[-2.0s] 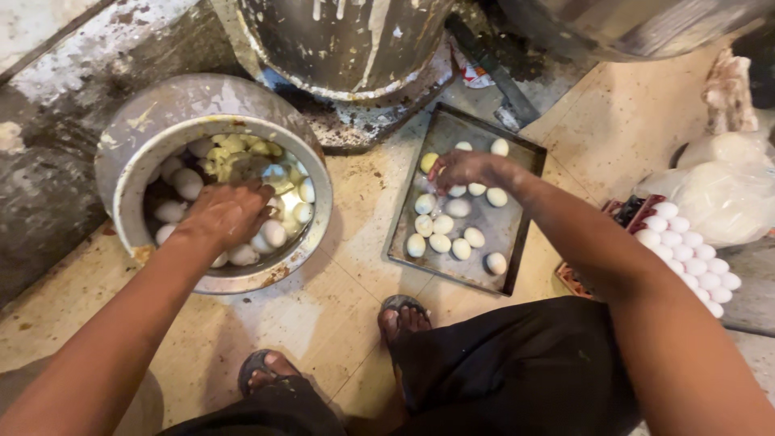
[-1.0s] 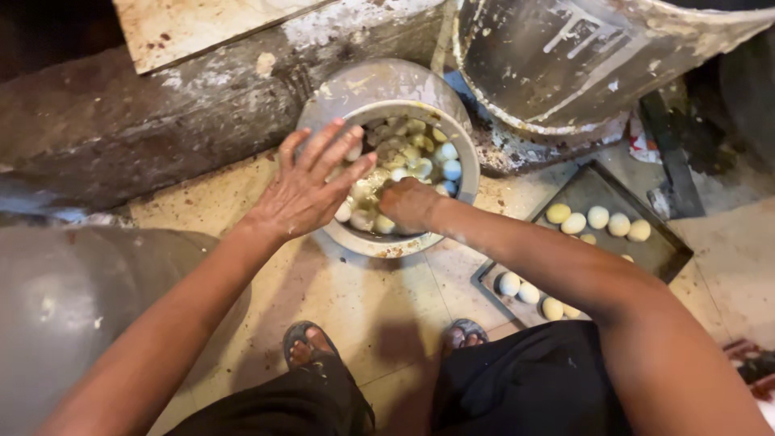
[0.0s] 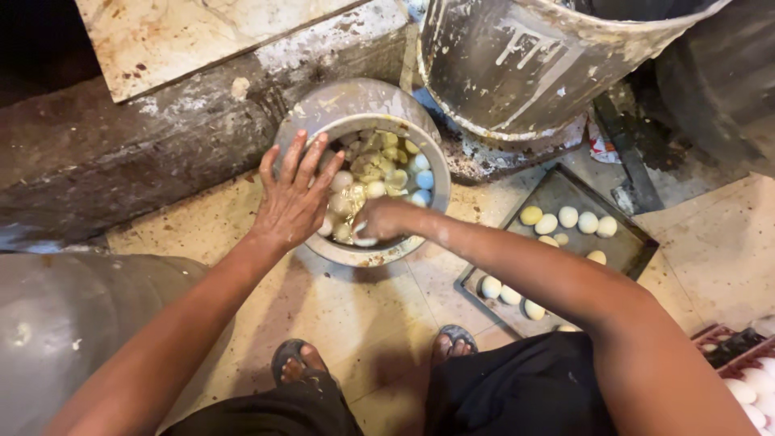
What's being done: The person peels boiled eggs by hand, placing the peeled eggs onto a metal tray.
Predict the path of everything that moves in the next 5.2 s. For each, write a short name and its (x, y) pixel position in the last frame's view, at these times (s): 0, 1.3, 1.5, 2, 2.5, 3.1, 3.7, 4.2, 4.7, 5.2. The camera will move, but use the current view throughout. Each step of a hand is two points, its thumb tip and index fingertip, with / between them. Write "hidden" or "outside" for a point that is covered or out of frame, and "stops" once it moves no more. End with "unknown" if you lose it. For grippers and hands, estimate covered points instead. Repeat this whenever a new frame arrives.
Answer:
boiled egg: (364, 235) (374, 183) (371, 178) (371, 173) (377, 174) (381, 177) (382, 170) (384, 173) (385, 177) (459, 223)
left hand: (322, 190)/(341, 153) (377, 188)/(373, 164) (370, 182)/(368, 162) (374, 183)/(372, 156) (380, 184)/(379, 167) (374, 170)/(380, 163) (374, 165)/(365, 161) (374, 156)/(354, 150) (377, 176)/(355, 149) (369, 189)/(367, 163)
right hand: (352, 230)/(351, 217) (390, 183)/(381, 172) (388, 180)/(385, 162) (384, 180)/(383, 160) (388, 181)/(385, 168) (403, 174)/(395, 174) (382, 197)/(383, 163) (376, 197)/(374, 191) (386, 208)/(384, 202) (455, 219)/(459, 209)

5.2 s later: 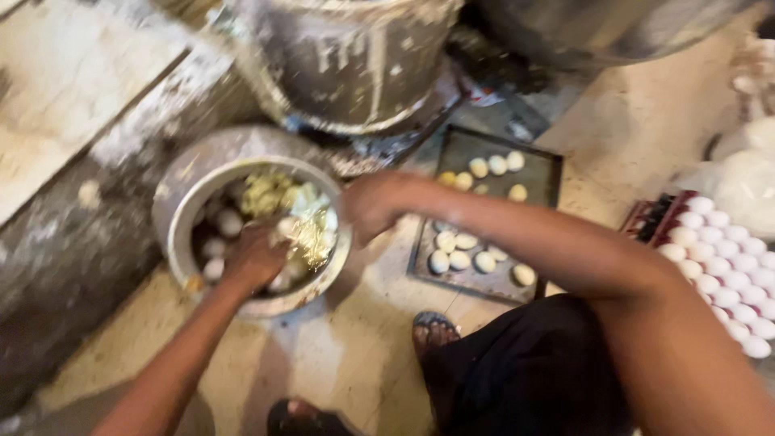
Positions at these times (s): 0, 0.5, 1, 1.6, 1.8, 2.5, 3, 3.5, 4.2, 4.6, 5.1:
boiled egg: (371, 237) (467, 247) stops
boiled egg: hidden hidden hidden hidden (275, 274) (257, 241) (262, 232) (255, 228) (247, 223) (268, 231) (265, 230)
left hand: (275, 239)/(264, 215) (248, 238)/(260, 225) (186, 228)/(162, 195) (197, 223)/(172, 187) (196, 222)/(172, 187) (250, 260)/(221, 231) (257, 248)/(253, 217) (253, 245)/(243, 214) (233, 213)/(242, 202) (240, 212)/(263, 205) (225, 215)/(267, 221)
right hand: (357, 236)/(361, 224) (328, 248)/(332, 237) (278, 196)/(271, 182) (275, 201)/(276, 192) (275, 280)/(282, 271) (254, 257)/(247, 240) (267, 221)/(260, 212) (267, 220)/(258, 207) (274, 214)/(272, 199) (255, 225)/(253, 210) (263, 254)/(249, 224)

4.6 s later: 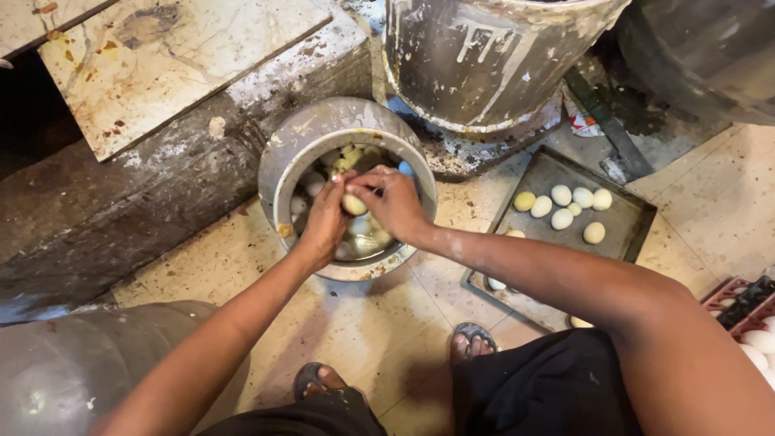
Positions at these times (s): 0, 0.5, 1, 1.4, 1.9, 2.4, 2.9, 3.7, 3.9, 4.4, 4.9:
boiled egg: (354, 202) (350, 201) (364, 207) (376, 213) (552, 234) stops
boiled egg: hidden hidden hidden hidden hidden (353, 200) (355, 247) (347, 202) (342, 194) (351, 199) (341, 197)
left hand: (337, 177)/(355, 176) (323, 177)/(353, 192) (331, 184)/(317, 166) (342, 184)/(325, 168) (344, 211)/(345, 187) (357, 211)/(348, 190) (308, 222)/(319, 193) (339, 205)/(333, 180) (343, 202)/(341, 185) (347, 195)/(348, 178) (354, 210)/(344, 173)
right hand: (350, 193)/(350, 178) (349, 223)/(341, 191) (362, 247)/(362, 243) (368, 230)/(359, 221) (517, 239)/(526, 230) (354, 236)/(341, 189) (355, 261)/(333, 255) (348, 216)/(344, 186) (348, 206)/(353, 181) (354, 192)/(352, 186) (353, 193)/(344, 168)

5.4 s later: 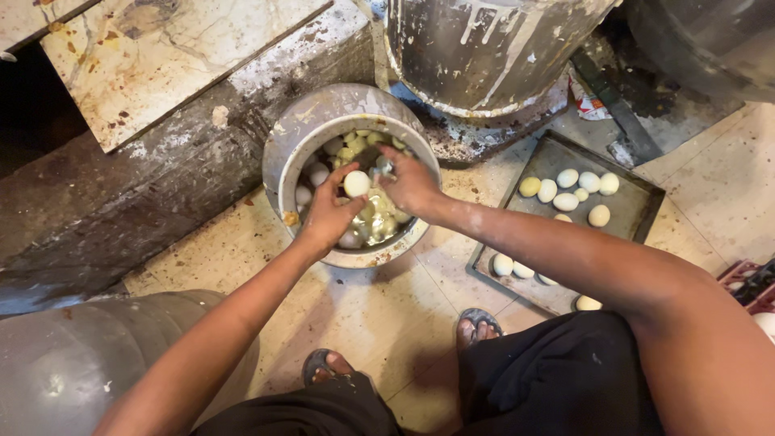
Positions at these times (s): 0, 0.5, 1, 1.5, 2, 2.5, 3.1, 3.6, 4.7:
boiled egg: (356, 184) (416, 183) (472, 182) (526, 181) (550, 197) (573, 212) stops
left hand: (365, 200)/(355, 162) (339, 175)/(322, 153) (343, 170)/(327, 154) (368, 157)/(350, 151) (373, 155)/(352, 144) (354, 177)/(359, 183) (355, 204)/(364, 171) (348, 200)/(352, 165) (344, 185)/(350, 179)
right hand: (381, 183)/(383, 155) (380, 221)/(368, 220) (376, 209)/(350, 192) (536, 201)/(515, 186) (456, 186)/(448, 171) (354, 213)/(355, 168) (355, 226)/(354, 212) (353, 228)/(355, 230) (344, 188)/(344, 178)

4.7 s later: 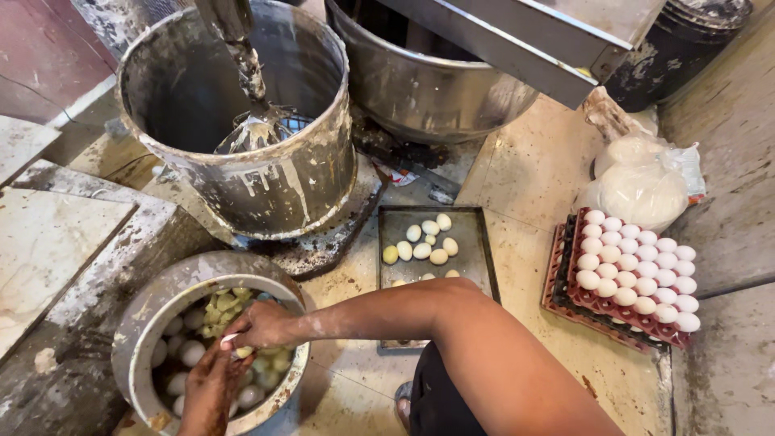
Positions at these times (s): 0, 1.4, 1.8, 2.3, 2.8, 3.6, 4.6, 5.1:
boiled egg: (239, 348) (230, 341) (232, 347) (233, 346) (233, 344) (217, 345) (227, 339) (213, 350)
left hand: (227, 347)/(235, 336) (239, 350)/(224, 330) (239, 352)/(225, 330) (244, 350)/(226, 328) (248, 351)/(232, 325) (212, 346)/(213, 329) (228, 343)/(223, 319) (209, 347)/(206, 328)
right hand: (228, 350)/(227, 339) (239, 339)/(234, 329) (238, 339)/(228, 331) (240, 340)/(225, 335) (233, 335)/(227, 330) (227, 346)/(212, 329) (228, 327)/(221, 322) (241, 311)/(236, 309)

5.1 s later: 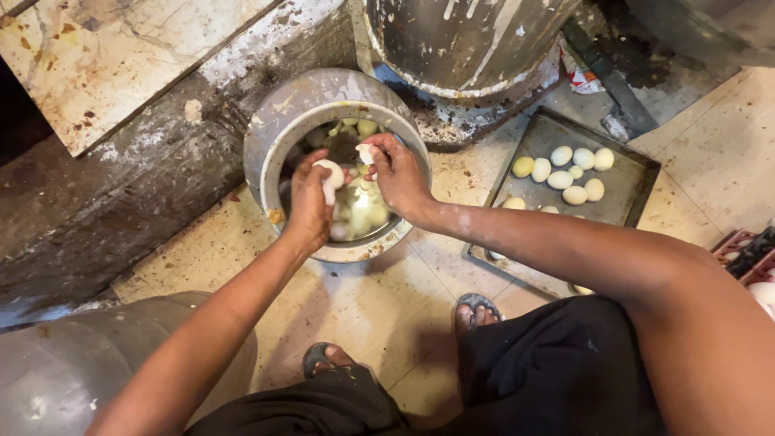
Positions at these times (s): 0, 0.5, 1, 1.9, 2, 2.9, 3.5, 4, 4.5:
boiled egg: (328, 176) (345, 168) (351, 170) (342, 170) (343, 171) (322, 172) (345, 224) (408, 191) (479, 155)
left hand: (327, 170)/(328, 152) (341, 167)/(339, 154) (346, 172)/(348, 149) (349, 181)/(340, 144) (352, 183)/(341, 145) (313, 165)/(325, 149) (305, 152)/(301, 148) (309, 152)/(304, 147) (326, 192)/(323, 163)
right hand: (370, 150)/(364, 146) (358, 165)/(350, 151) (361, 162)/(354, 155) (381, 154)/(367, 143) (361, 159)/(350, 141) (370, 185)/(354, 156) (342, 234)/(331, 222) (348, 214)/(337, 200) (488, 190)/(483, 182)

